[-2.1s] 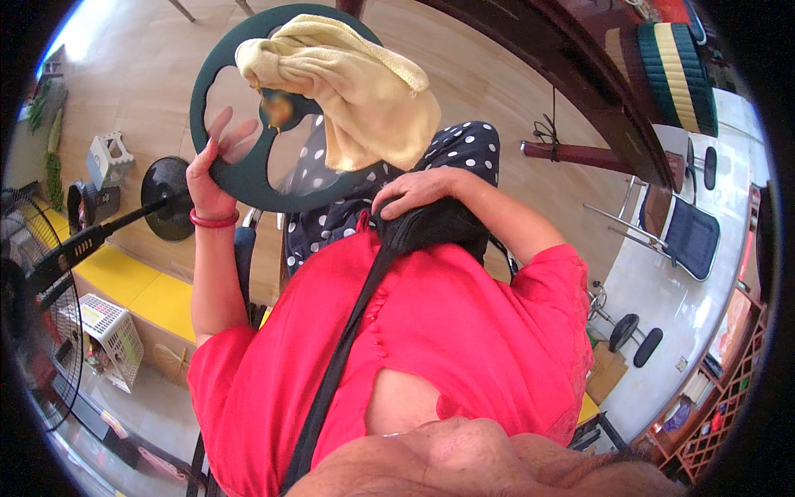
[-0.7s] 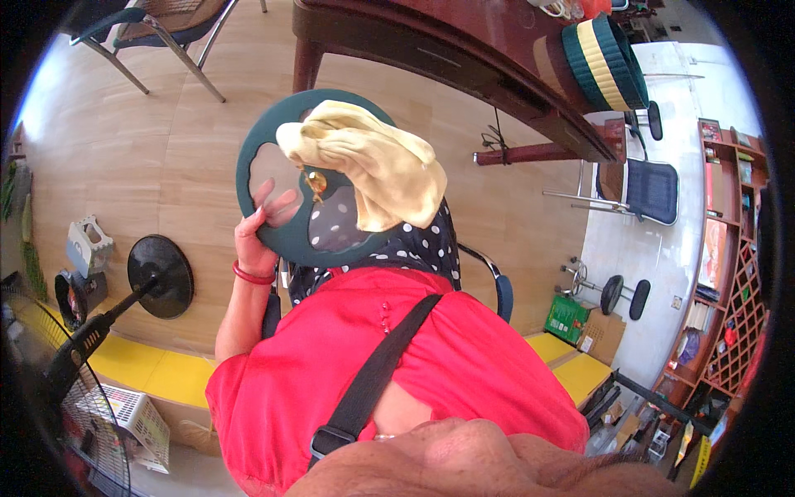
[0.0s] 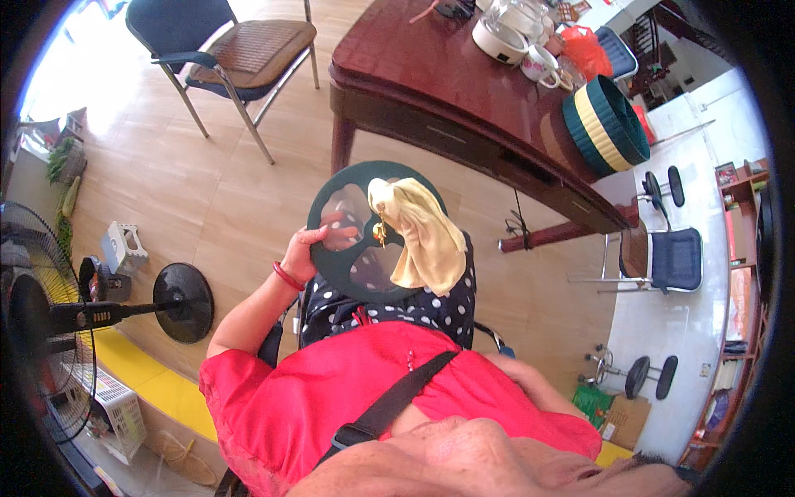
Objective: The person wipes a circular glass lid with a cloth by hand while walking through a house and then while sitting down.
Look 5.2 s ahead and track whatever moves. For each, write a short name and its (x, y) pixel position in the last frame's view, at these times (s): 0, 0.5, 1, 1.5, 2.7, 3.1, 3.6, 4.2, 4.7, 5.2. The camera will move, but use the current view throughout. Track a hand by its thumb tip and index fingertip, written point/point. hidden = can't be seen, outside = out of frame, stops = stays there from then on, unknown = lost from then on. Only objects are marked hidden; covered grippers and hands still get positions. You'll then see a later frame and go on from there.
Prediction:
round dark green lid with clear panels and gold knob: (378, 231) (357, 218) (368, 228) (378, 229) (343, 278) (354, 276) (360, 287) (356, 297) (364, 259) (359, 285)
pale yellow cloth: (422, 236) (401, 215) (409, 227) (416, 217) (384, 299) (390, 285) (327, 264) (384, 265) (401, 237) (341, 265)
left hand: (322, 227)/(339, 214) (301, 222)/(317, 202) (312, 228)/(331, 206) (328, 223)/(345, 206) (308, 264)/(323, 245) (317, 280)/(336, 251) (342, 263)/(353, 242) (346, 285)/(362, 263) (346, 281)/(348, 242) (339, 288)/(348, 253)
right hand: (465, 365)/(465, 365) (374, 444)/(369, 432) (359, 479)/(350, 463) outside (379, 272)/(365, 255) (392, 246)/(388, 234) (328, 271)/(318, 255) (373, 255)/(374, 230) (408, 208)/(415, 192) (340, 257)/(334, 241)

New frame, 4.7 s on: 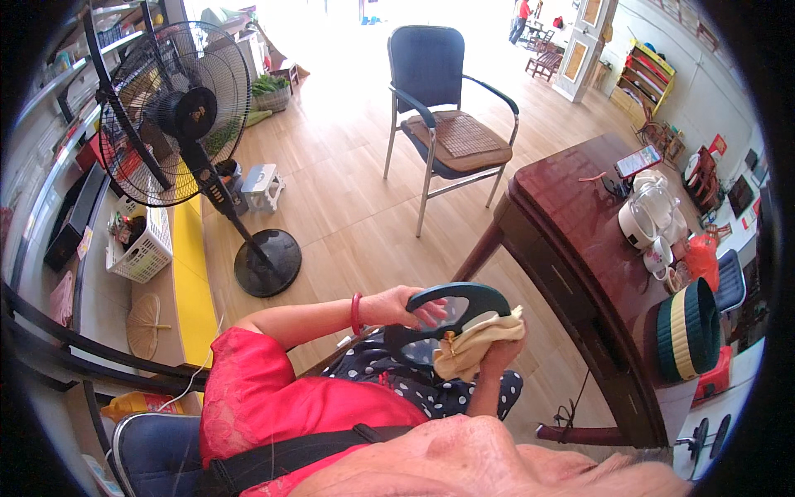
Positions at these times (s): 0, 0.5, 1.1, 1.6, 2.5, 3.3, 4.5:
round dark green lid with clear panels and gold knob: (445, 326) (424, 344) (418, 341) (414, 341) (420, 340) (434, 334) (441, 325)
pale yellow cloth: (478, 343) (427, 314) (416, 310) (459, 336) (451, 315) (419, 315) (479, 336)
left hand: (420, 329)/(443, 306) (409, 333)/(436, 316) (414, 332)/(437, 310) (411, 338)/(433, 324) (423, 340)/(437, 325) (430, 334)/(444, 311) (408, 330)/(438, 311)
right hand: (500, 322)/(512, 316) (430, 310)/(438, 291) (422, 309)/(422, 291) (462, 319)/(477, 304) (451, 314)/(458, 298) (428, 309)/(428, 292) (496, 310)/(502, 301)

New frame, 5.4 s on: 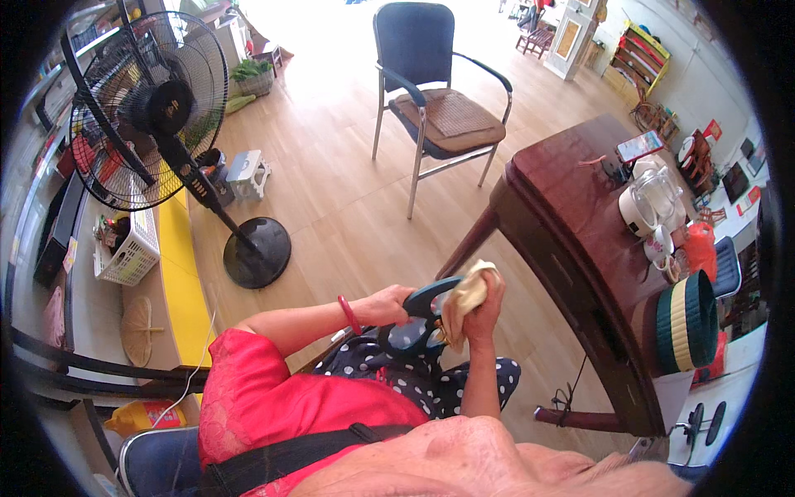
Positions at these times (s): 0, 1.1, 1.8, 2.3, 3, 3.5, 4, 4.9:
round dark green lid with clear panels and gold knob: (429, 318) (428, 302) (433, 257) (421, 260) (446, 280) (415, 304) (423, 297) (422, 316)
pale yellow cloth: (465, 299) (468, 297) (414, 299) (409, 303) (502, 308) (430, 305) (468, 315) (446, 308)
left hand: (406, 322)/(430, 310) (404, 276)/(419, 277) (406, 261)/(418, 251) (381, 243)/(404, 248) (400, 284)/(417, 273) (403, 300)/(403, 290) (400, 286)/(403, 283) (412, 317)/(416, 304)
right hand: (458, 290)/(477, 273) (472, 285)/(490, 266) (424, 280)/(430, 264) (400, 307)/(403, 287) (508, 277)/(505, 265) (436, 301)/(434, 279) (470, 303)/(480, 290) (445, 306)/(453, 286)

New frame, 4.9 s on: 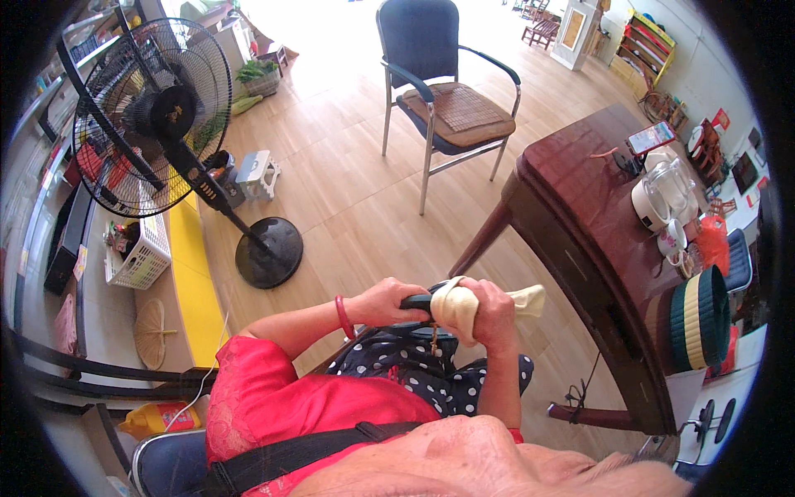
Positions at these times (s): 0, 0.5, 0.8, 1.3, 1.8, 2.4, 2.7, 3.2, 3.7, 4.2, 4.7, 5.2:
round dark green lid with clear panels and gold knob: (435, 317) (435, 310) (427, 310) (434, 309) (425, 307) (421, 309) (434, 304) (435, 298) (430, 303) (431, 299) (426, 294) (425, 291)
pale yellow cloth: (460, 308) (489, 320) (452, 308) (492, 316) (469, 326) (446, 299) (474, 320) (435, 295) (482, 299) (489, 306) (460, 278) (457, 289)
left hand: (424, 318)/(429, 304) (419, 307)/(423, 296) (414, 310)/(417, 300) (416, 302)/(424, 292) (414, 301)/(420, 296) (417, 309)/(422, 298) (414, 296)/(420, 292) (415, 305)/(417, 294) (414, 303)/(422, 292) (415, 289)/(422, 284) (411, 274)/(418, 278) (410, 274)/(416, 274)
right hand: (459, 306)/(466, 285) (474, 311)/(489, 297) (447, 304)/(461, 280) (483, 303)/(493, 287) (464, 308)/(474, 298) (451, 287)/(459, 269) (476, 306)/(489, 295) (445, 292)/(451, 273) (470, 289)/(483, 271) (495, 285)/(504, 278) (441, 285)/(451, 266) (451, 293)/(462, 282)

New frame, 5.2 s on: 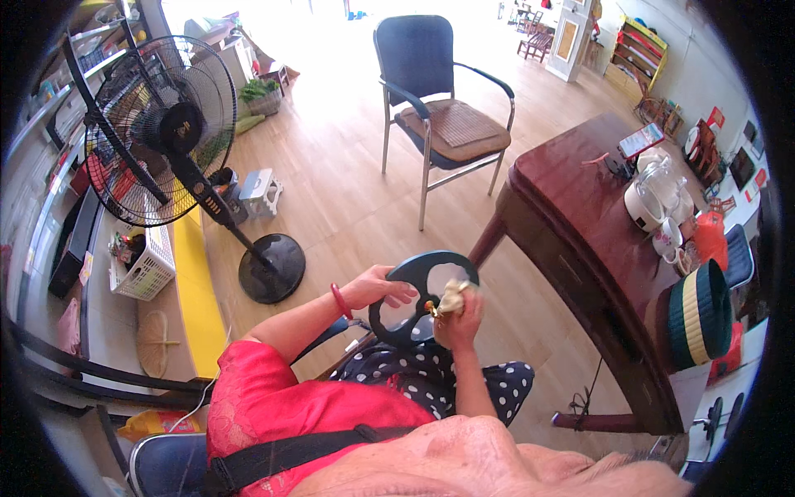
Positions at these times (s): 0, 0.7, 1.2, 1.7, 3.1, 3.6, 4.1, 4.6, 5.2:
round dark green lid with clear panels and gold knob: (424, 299) (424, 295) (417, 297) (414, 300) (418, 274) (451, 287) (427, 330) (430, 335) (421, 343)
pale yellow cloth: (455, 298) (447, 317) (445, 329) (441, 323) (430, 307) (493, 304) (467, 303) (484, 325) (466, 312)
left hand: (409, 283)/(415, 284) (406, 281)/(413, 275) (393, 283)/(405, 275) (392, 285)/(403, 278) (387, 259)/(402, 266) (410, 282)/(429, 279) (417, 310)/(424, 302) (420, 325)/(428, 316) (420, 331)/(425, 323)
right hand: (449, 302)/(460, 291) (441, 317)/(445, 305) (422, 332)/(425, 314) (428, 316)/(431, 309) (409, 311)/(421, 290) (496, 296)/(508, 283) (462, 301)/(470, 284) (488, 301)/(490, 296) (471, 301)/(475, 297)

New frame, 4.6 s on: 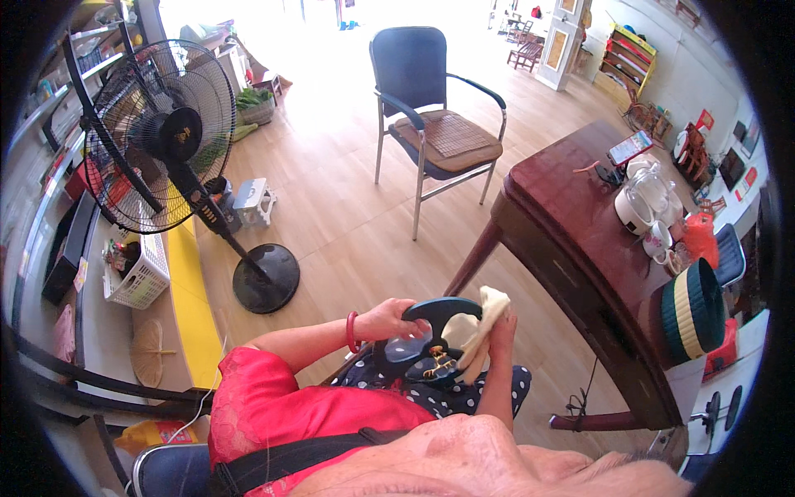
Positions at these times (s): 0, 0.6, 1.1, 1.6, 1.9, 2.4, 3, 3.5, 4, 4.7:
round dark green lid with clear panels and gold knob: (430, 340) (422, 348) (425, 348) (436, 343) (421, 345) (428, 340) (431, 337) (421, 337) (420, 339) (427, 318)
pale yellow cloth: (481, 329) (464, 317) (447, 317) (494, 337) (457, 324) (487, 322) (485, 343) (476, 335) (463, 290) (466, 314)
left hand: (420, 330)/(427, 321) (420, 336)/(425, 329) (422, 341)/(427, 332) (420, 335)/(425, 326) (417, 338)/(426, 331) (419, 335)/(428, 326) (419, 326)/(425, 322) (411, 326)/(420, 319) (410, 324)/(419, 316) (404, 306)/(414, 297)
right hand: (485, 306)/(486, 302) (469, 306)/(472, 302) (448, 312)/(459, 300) (498, 324)/(501, 322) (454, 319)/(465, 307) (472, 314)/(481, 305) (480, 326)/(494, 327) (473, 321)/(483, 312) (439, 305)/(449, 283) (454, 320)/(483, 299)

